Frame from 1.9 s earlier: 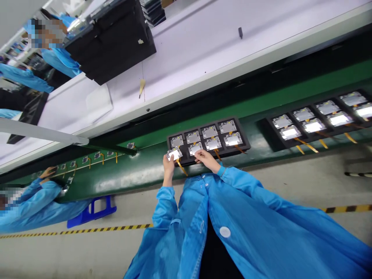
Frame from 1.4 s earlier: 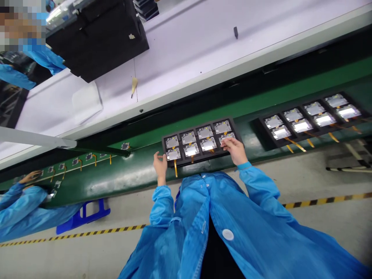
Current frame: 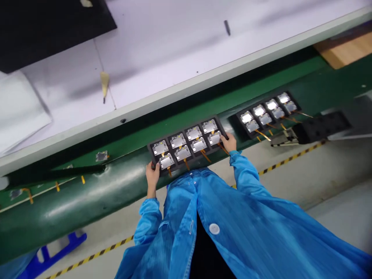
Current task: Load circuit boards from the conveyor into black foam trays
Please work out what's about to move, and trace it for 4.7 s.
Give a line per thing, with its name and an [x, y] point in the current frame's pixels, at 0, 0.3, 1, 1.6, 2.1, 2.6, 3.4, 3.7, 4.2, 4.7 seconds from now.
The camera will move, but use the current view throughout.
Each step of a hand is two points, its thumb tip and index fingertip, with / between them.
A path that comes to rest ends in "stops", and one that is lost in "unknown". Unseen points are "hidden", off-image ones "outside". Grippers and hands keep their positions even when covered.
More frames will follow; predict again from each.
black foam tray: [187, 145] [186, 147] [243, 124] [283, 108] [279, 109] [278, 108] [274, 108] [275, 112] stops
black foam tray: hidden hidden [164, 143] [164, 143] [164, 143] [164, 143] [164, 143] [164, 143] [164, 143] [189, 145]
circuit board with orange ribbon: [166, 161] [164, 162] [213, 142] [259, 123] [256, 123] [257, 123] [258, 122] [258, 126] stops
left hand: [157, 162]/[154, 161] [155, 161]/[154, 160] [208, 142]/[207, 139] [258, 120]/[253, 119] [253, 121]/[248, 120] [254, 119]/[248, 119] [249, 121]/[242, 120] [247, 126]/[240, 122] [238, 135]/[235, 129] [163, 162]/[156, 163]

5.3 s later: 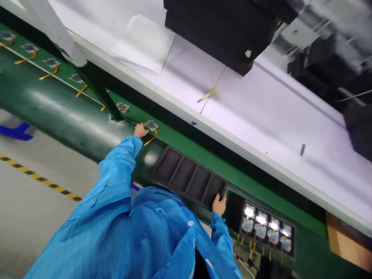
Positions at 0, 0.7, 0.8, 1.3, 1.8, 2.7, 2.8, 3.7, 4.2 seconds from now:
circuit board with orange ribbon: [151, 126] [156, 127] [157, 127] [188, 168] [195, 178] [218, 184] stops
right hand: [219, 195]/[221, 195] [221, 196]/[225, 196] [218, 194]/[222, 192] [194, 174]/[194, 170] [200, 181]/[199, 183] [223, 201]/[220, 202] [222, 199]/[218, 199] [208, 192]/[205, 190] [220, 199]/[221, 198]

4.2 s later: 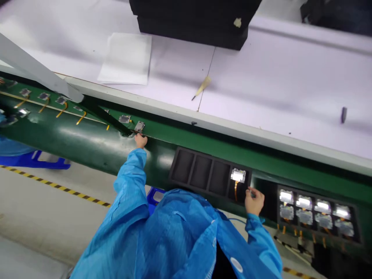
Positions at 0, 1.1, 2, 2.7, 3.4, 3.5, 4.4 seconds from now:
circuit board with orange ribbon: [139, 126] [155, 122] [216, 173] [236, 196] [241, 207] [243, 204] [234, 185]
left hand: [146, 139]/[143, 134] [159, 120]/[156, 120] [222, 175]/[214, 171] unknown
right hand: [247, 190]/[247, 189] [243, 183]/[241, 183] [230, 182]/[233, 179] [253, 203]/[249, 198] [256, 212]/[249, 209] [257, 212]/[249, 209] [243, 195]/[242, 193]

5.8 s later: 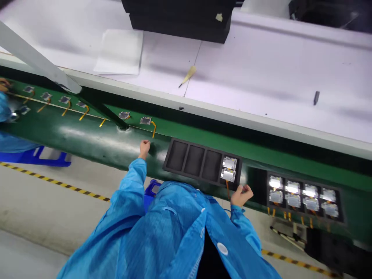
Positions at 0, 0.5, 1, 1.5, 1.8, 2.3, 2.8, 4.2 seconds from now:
circuit board with orange ribbon: [145, 121] [147, 117] [167, 131] [197, 153] [211, 163] [215, 168] [215, 166] [216, 159]
left hand: [150, 143]/[149, 141] [151, 122]/[143, 120] unknown
right hand: [240, 185]/[244, 184] [210, 191]/[207, 195] [197, 171]/[196, 175] [200, 156]/[200, 154] [211, 163]/[211, 161] [215, 167]/[213, 166] [217, 167]/[214, 168] [238, 174]/[235, 175]

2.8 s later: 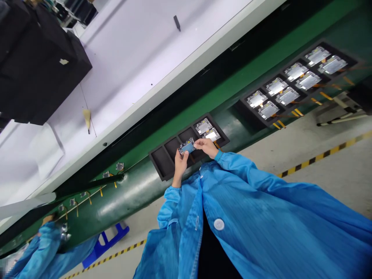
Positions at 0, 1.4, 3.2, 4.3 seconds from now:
circuit board with orange ribbon: [187, 147] [190, 137] stops
circuit board with orange ribbon: [120, 167] [120, 167] hidden [181, 158]
left hand: [187, 149]/[185, 148] [197, 148]/[190, 140] unknown
right hand: [191, 145]/[194, 146] [221, 127]/[223, 129] [223, 131]/[227, 133] [189, 154]/[189, 153]

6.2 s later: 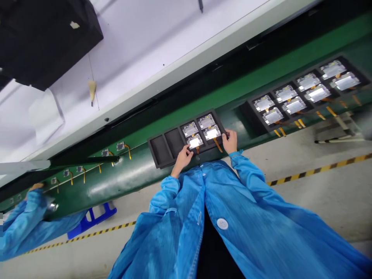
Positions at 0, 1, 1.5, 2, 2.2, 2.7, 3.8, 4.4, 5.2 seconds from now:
circuit board with orange ribbon: [121, 146] hidden hidden [133, 143] [146, 148] [164, 151] [175, 139] stops
right hand: [222, 134]/[223, 132] [205, 155]/[205, 161] [181, 163]/[183, 165] [157, 158]/[159, 157] [144, 155]/[147, 151] [157, 154]/[163, 151] [178, 144]/[181, 140] [178, 147]/[177, 147] [172, 151]/[170, 151]

